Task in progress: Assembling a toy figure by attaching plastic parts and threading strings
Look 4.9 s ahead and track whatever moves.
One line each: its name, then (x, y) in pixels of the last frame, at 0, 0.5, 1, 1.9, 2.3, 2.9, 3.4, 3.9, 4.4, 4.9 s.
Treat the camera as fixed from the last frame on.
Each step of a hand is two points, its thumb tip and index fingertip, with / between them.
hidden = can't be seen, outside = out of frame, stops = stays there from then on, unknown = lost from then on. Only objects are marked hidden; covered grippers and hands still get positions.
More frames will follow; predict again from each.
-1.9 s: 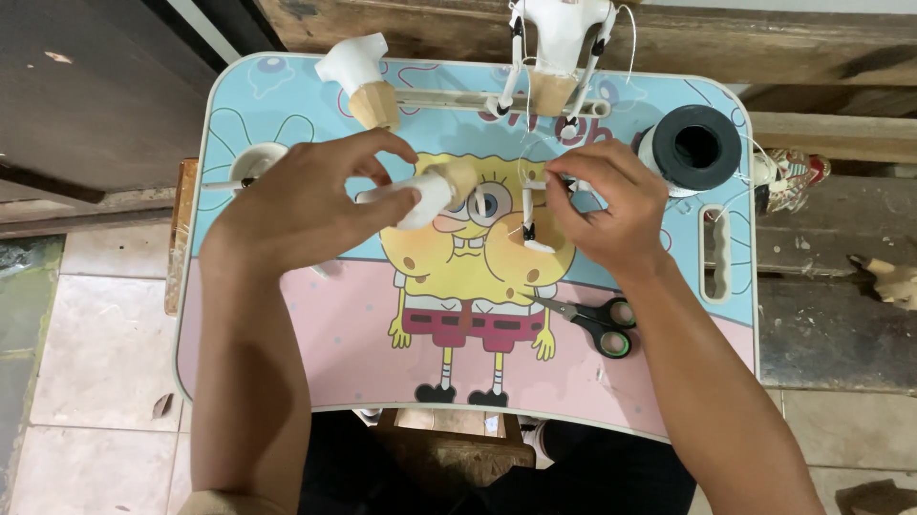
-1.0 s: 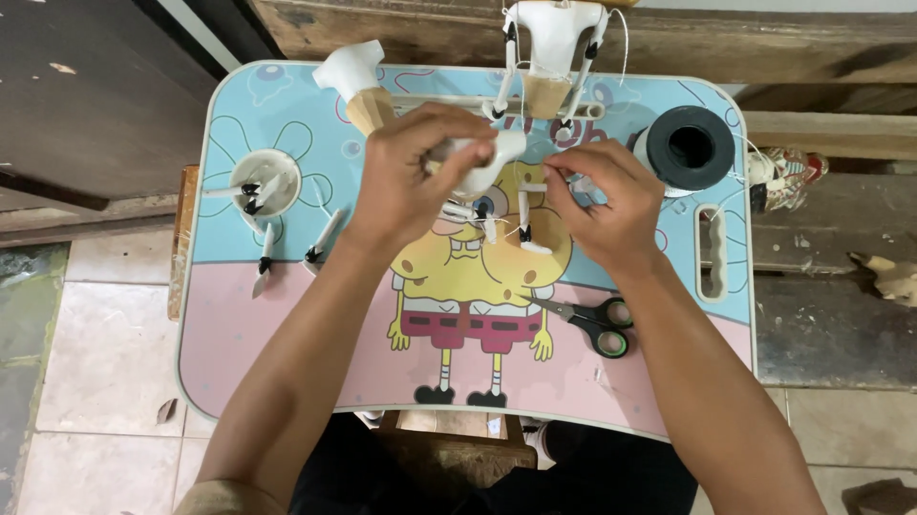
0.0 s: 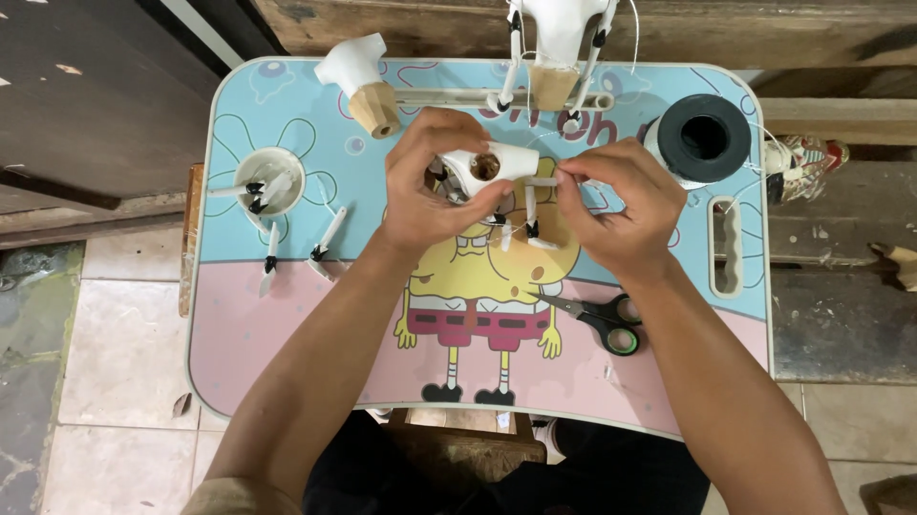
left hand: (510, 178)/(485, 145) (515, 178)/(487, 145) (519, 183)/(491, 148) stops
right hand: (561, 164)/(564, 165) (563, 164)/(566, 168) (559, 163)/(560, 169) (556, 165)/(557, 170) (539, 183)/(562, 146) (560, 165)/(561, 170) (562, 165)/(563, 172) (560, 165)/(561, 176) (554, 175)/(564, 157) (563, 161)/(562, 166)

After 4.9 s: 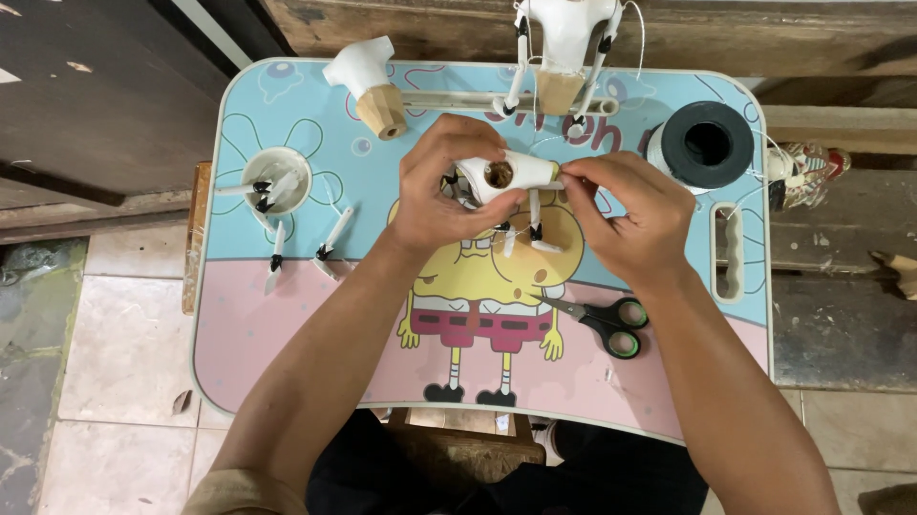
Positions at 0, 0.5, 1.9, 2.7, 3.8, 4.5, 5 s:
left hand: (529, 185)/(503, 152) (530, 186)/(506, 155) (528, 185)/(504, 153) (534, 193)/(510, 161) (533, 196)/(518, 165) (515, 172)/(524, 161) (487, 178)/(514, 169)
right hand: (567, 165)/(566, 169) (566, 169)/(564, 180) (569, 172)/(573, 168) (560, 188)/(561, 155) (560, 196)/(560, 169) (559, 201)/(558, 175) (549, 200)/(547, 183)

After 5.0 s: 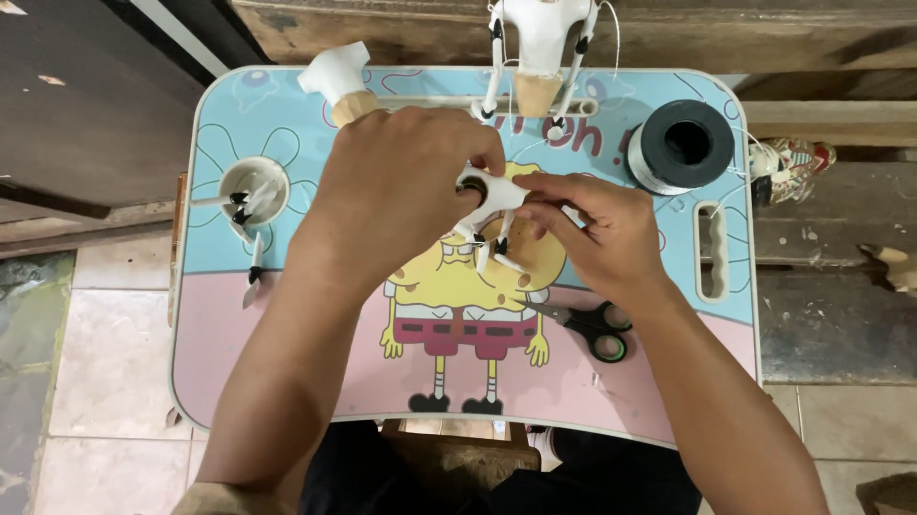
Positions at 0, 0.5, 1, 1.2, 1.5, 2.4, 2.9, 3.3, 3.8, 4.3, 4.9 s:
white toy torso with tan base: (496, 193) (502, 181) (496, 170) (495, 172) (493, 175) (491, 179) (497, 187) (476, 182) (480, 185) (498, 200) (500, 197)
white jointed toy arm: (506, 227) (506, 227) (502, 224) (502, 223) (503, 218) (504, 244) (547, 215) (556, 211) (555, 230) (556, 240) (550, 241)
thin white string: hidden hidden (466, 176) (461, 188) (464, 193) (469, 156) (556, 163) (547, 161) (553, 174) (560, 210) (619, 201)
left hand: (459, 186)/(486, 176) (476, 156)/(471, 186) (467, 132)/(470, 126) (450, 142)/(453, 145) (437, 150)/(440, 154) (446, 147)/(444, 148) (450, 140)/(448, 148) (412, 135)/(416, 148) (416, 140)/(419, 149) (442, 152)/(447, 159) (424, 148)/(427, 158)
right hand: (523, 206)/(521, 189) (538, 191)/(533, 168) (535, 182)/(536, 156) (532, 185)/(535, 158) (520, 209)/(547, 130) (540, 202)/(536, 194) (590, 155)/(594, 147) (618, 154)/(614, 151) (622, 183)/(627, 180) (620, 205)/(625, 199) (612, 211)/(613, 212)

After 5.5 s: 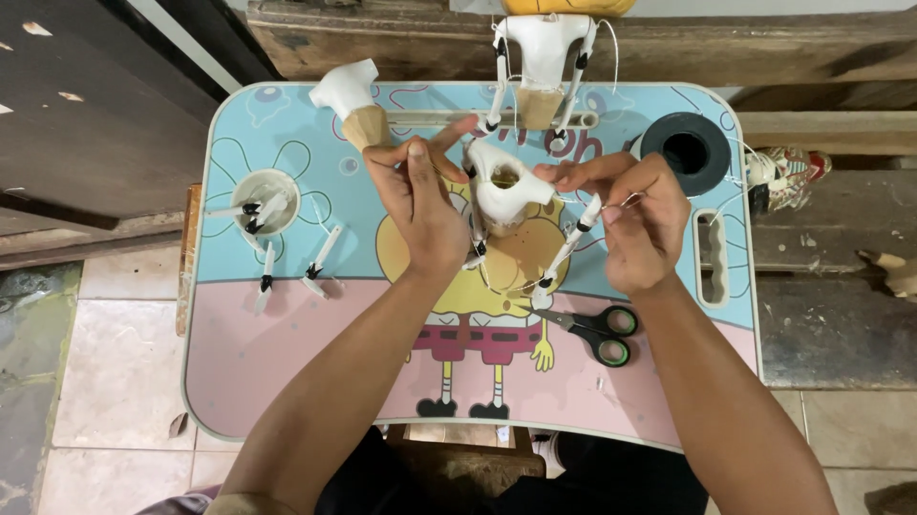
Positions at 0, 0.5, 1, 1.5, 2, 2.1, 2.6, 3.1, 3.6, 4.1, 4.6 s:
white toy torso with tan base: (506, 187) (506, 185) (518, 180) (533, 176) (538, 198) (541, 200) (544, 204) (530, 203) (531, 201) (518, 204) (540, 224)
white jointed toy arm: (567, 249) (568, 231) (581, 206) (593, 198) (591, 203) (593, 204) (593, 206) (581, 210) (580, 196) (570, 186) (570, 205)
thin white string: (625, 202) (566, 183) (582, 151) (594, 136) (577, 151) (577, 151) (571, 155) (557, 160) (552, 164) (547, 169) (589, 187)
left hand: (411, 149)/(421, 152) (405, 150)/(411, 149) (425, 146)/(427, 153) (448, 138)/(449, 151) (494, 164)/(496, 146) (503, 170)/(509, 156) (504, 178)/(504, 173) (505, 192)/(482, 190) (527, 208)/(478, 185) (533, 213)/(475, 176) (545, 234)/(496, 194)
right hand: (615, 208)/(618, 211) (608, 180)/(620, 181) (627, 142)/(632, 146) (642, 135)/(644, 135) (621, 143)/(623, 146) (621, 144)/(623, 146) (606, 148)/(610, 150) (593, 156)/(597, 159) (582, 159)/(588, 159) (580, 163)/(582, 161) (571, 187)/(583, 184)

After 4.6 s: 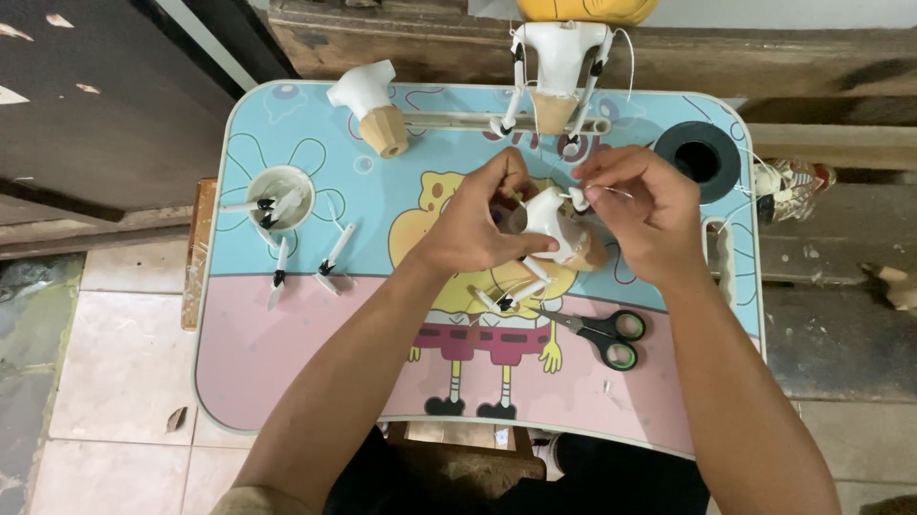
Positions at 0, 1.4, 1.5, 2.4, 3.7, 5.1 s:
white jointed toy arm: (585, 207) (610, 230) (610, 231) (613, 238) stops
thin white string: (605, 190) (526, 182) (526, 182) (527, 180) (537, 170) (536, 178)
left hand: (559, 235)/(512, 195) (562, 241)/(504, 172) (562, 241)/(503, 171) (557, 235)/(494, 165) (507, 176)/(488, 145) (483, 154)/(512, 134)
right hand: (587, 190)/(598, 187) (591, 179)/(597, 178) (590, 180)/(598, 178) (567, 201)/(579, 158) (574, 192)/(586, 167) (593, 191)/(606, 168)

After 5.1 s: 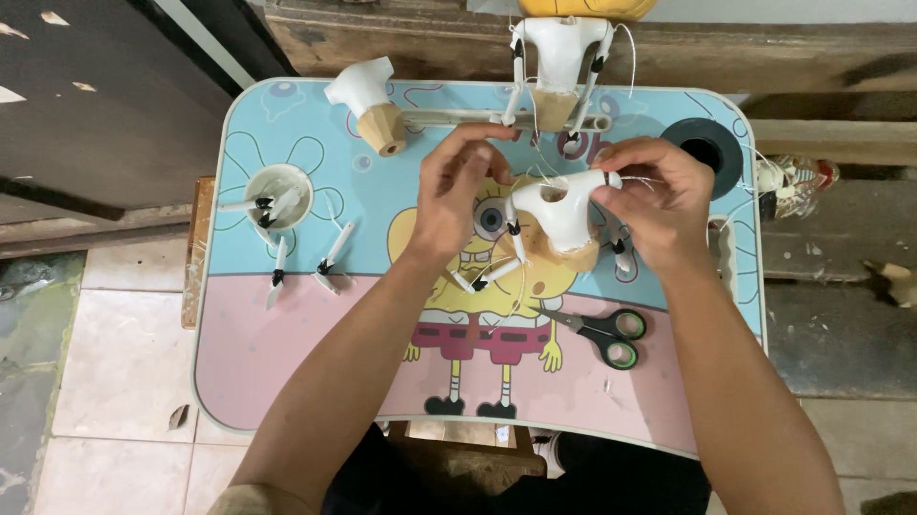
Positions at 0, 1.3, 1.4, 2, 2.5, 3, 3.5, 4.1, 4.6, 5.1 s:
left hand: (482, 153)/(511, 133) (521, 169)/(535, 147) (521, 173)/(536, 151) (525, 180)/(531, 171) (529, 170)/(523, 160) (518, 179)/(524, 158) (515, 169)/(527, 151) (510, 157)/(515, 150) (462, 129)/(467, 130) (459, 140)/(472, 122)
right hand: (593, 190)/(607, 167) (597, 187)/(611, 166) (596, 187)/(612, 166) (597, 188)/(613, 167) (599, 182)/(618, 161) stops

